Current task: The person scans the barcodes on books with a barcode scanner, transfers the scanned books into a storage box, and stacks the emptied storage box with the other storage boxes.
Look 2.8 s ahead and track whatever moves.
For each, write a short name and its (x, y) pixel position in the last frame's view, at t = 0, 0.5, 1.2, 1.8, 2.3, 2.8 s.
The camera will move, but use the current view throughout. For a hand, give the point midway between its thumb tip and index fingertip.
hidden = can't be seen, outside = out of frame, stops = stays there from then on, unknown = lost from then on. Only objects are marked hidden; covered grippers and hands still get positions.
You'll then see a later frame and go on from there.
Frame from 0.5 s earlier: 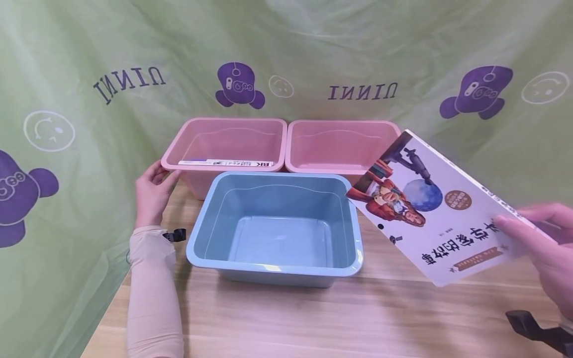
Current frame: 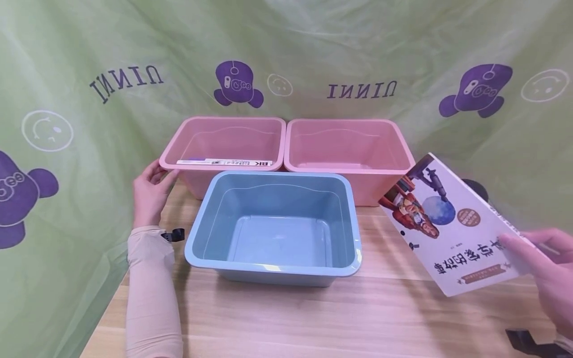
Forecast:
white illustrated paperback book: (457, 227) (450, 245) (439, 240) (445, 199) (403, 161) (311, 133)
right hand: (509, 240) (498, 257) (487, 250) (511, 210) (453, 154) (349, 117)

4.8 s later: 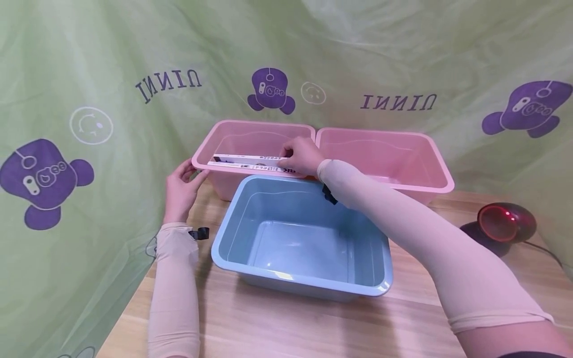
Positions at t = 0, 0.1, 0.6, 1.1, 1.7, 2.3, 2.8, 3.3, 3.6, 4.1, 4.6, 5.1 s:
white illustrated paperback book: (252, 161) (251, 160) (255, 160) (270, 163) stops
blue plastic storage box: (304, 237) (304, 237) (304, 237) (304, 237) (304, 237) (304, 237) (304, 237) (304, 237) (304, 237) (320, 242) (362, 223) (407, 161)
left hand: (199, 162) (199, 162) (198, 162) (198, 154) (232, 183) (227, 232) (229, 245) (226, 247) (226, 250) (236, 250) (253, 229) (285, 155)
right hand: (278, 164) (277, 164) (281, 161) (320, 155) (389, 213) (394, 260) (380, 263) (378, 263) (378, 265) (401, 269) (477, 258) (556, 179)

